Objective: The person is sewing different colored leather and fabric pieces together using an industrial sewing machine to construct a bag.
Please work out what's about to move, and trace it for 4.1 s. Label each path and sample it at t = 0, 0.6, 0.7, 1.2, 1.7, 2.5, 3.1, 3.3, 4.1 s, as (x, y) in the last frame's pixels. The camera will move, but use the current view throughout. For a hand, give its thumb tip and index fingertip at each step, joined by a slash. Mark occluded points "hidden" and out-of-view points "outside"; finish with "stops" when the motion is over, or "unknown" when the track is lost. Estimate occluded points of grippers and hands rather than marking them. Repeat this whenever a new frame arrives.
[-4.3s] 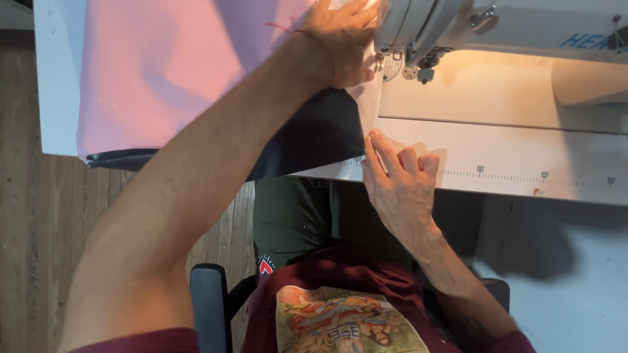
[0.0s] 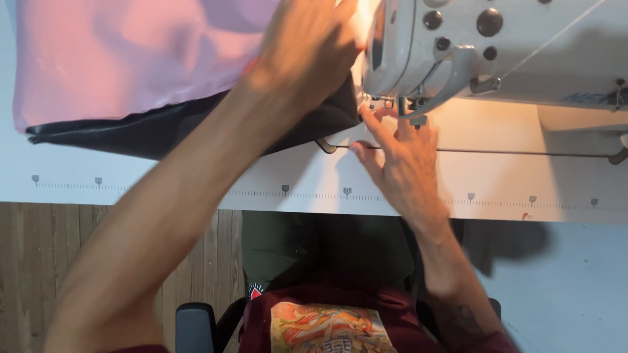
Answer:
pink and black leather bag piece with white lining: (182, 64) (184, 60) (193, 63) (194, 57) (190, 52) (191, 44) (197, 36) stops
left hand: (345, 50)/(334, 44) (347, 122)/(361, 106) (352, 114)/(348, 109) (351, 120)/(353, 111) (349, 119)/(354, 112) (358, 107)/(350, 98) (360, 107)/(364, 95) (355, 102)/(359, 93) (355, 106)/(360, 98)
right hand: (352, 148)/(362, 109) (361, 142)/(369, 106) (361, 143)/(369, 106) (365, 147)/(391, 120) (369, 142)/(368, 117) (347, 148)/(353, 120) (345, 142)/(355, 127) (346, 150)/(353, 127) (314, 163)/(349, 119)

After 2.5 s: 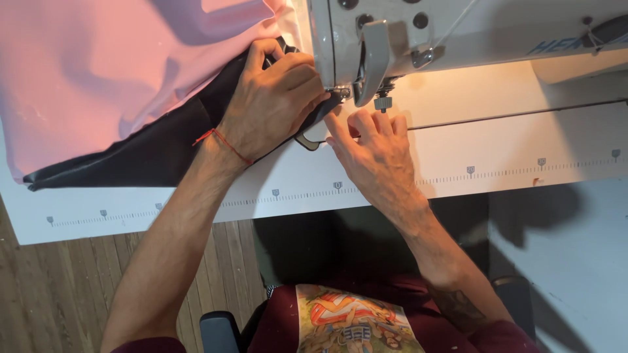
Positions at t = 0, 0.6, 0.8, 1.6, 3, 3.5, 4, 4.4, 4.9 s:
pink and black leather bag piece with white lining: (147, 69) (150, 60) (153, 58) (153, 56) (156, 67) (159, 77) (159, 82) stops
left hand: (329, 98)/(319, 90) (331, 98)/(332, 85) (325, 94)/(327, 83) (325, 98)/(329, 89) (331, 121)/(320, 118) (326, 120)/(322, 111) (327, 120)/(322, 113) (326, 120)/(321, 113) (327, 114)/(319, 110)
right hand: (330, 141)/(329, 111) (328, 135)/(335, 118) (330, 143)/(332, 119) (300, 162)/(326, 111) (336, 153)/(343, 107) (341, 143)/(344, 101) (337, 145)/(343, 104) (334, 145)/(343, 103) (331, 145)/(342, 102)

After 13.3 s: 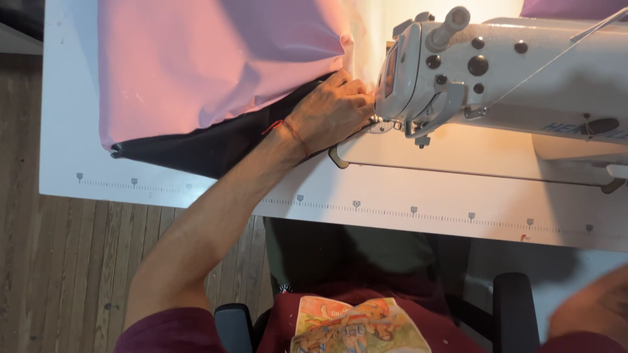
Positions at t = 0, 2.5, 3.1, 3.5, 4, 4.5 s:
pink and black leather bag piece with white lining: (231, 69) (230, 78) (281, 288) (293, 265) (265, 236) (257, 236)
left hand: (367, 116)/(359, 110) (176, 163)/(159, 160) (392, 247)/(400, 230) (367, 192)/(341, 183) (341, 146)/(330, 137) (346, 177)/(366, 145)

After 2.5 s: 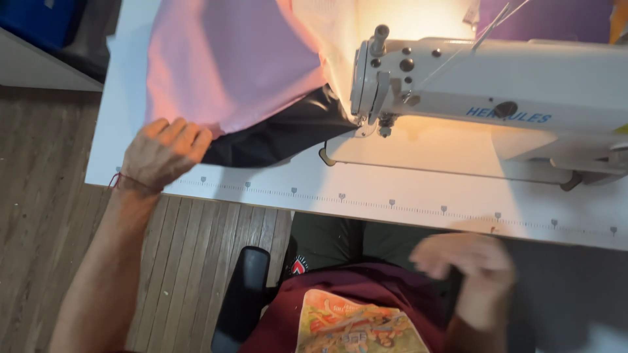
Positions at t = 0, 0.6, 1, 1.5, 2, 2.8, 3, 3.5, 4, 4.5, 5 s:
pink and black leather bag piece with white lining: (250, 74) (280, 247) (292, 231) (269, 203) (262, 198) (264, 190) (254, 185) (253, 171) (271, 186) (263, 197) (262, 202)
left hand: (204, 137)/(191, 133) (370, 198)/(378, 187) (353, 160)/(333, 158) (335, 133)/(327, 126) (339, 158)/(357, 134) (367, 174)/(369, 150) (371, 326)/(376, 302) (332, 203)/(345, 181) (342, 220)/(339, 203) (335, 203)/(361, 152) (354, 177)/(351, 153)
right hand: (487, 287)/(447, 263) (371, 239)/(358, 239) (362, 248)/(353, 250) (332, 262)/(346, 270) (299, 252)/(309, 254) (338, 220)/(323, 215) (326, 216)/(320, 213) (331, 224)/(340, 230) (347, 228)/(349, 236) (345, 237)/(368, 198) (346, 222)/(357, 184)

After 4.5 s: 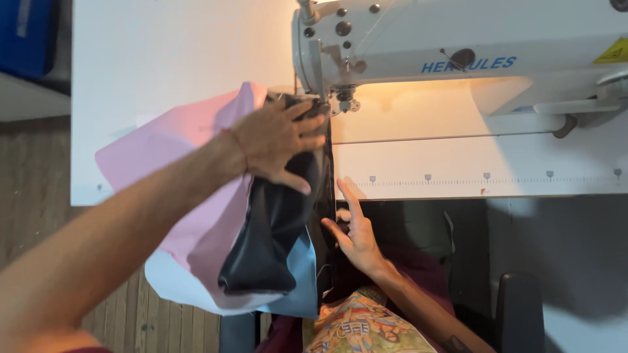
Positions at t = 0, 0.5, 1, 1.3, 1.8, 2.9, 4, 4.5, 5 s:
pink and black leather bag piece with white lining: (231, 196) (232, 201) (232, 203) (232, 204) (227, 208) (226, 198) (233, 205) stops
left hand: (303, 192)/(324, 135) (320, 162)/(317, 138) (323, 153)/(320, 122) (321, 158)/(314, 126) (317, 160)/(310, 124) (318, 167)/(321, 120) (326, 170)/(313, 124) (324, 169)/(310, 122) (325, 167)/(311, 116)
right hand: (325, 224)/(343, 180) (322, 208)/(325, 169) (320, 182)/(311, 171) (326, 184)/(315, 172) (324, 193)/(311, 174) (321, 209)/(324, 205) (337, 210)/(333, 208) (334, 209)/(329, 209) (333, 206)/(328, 207)

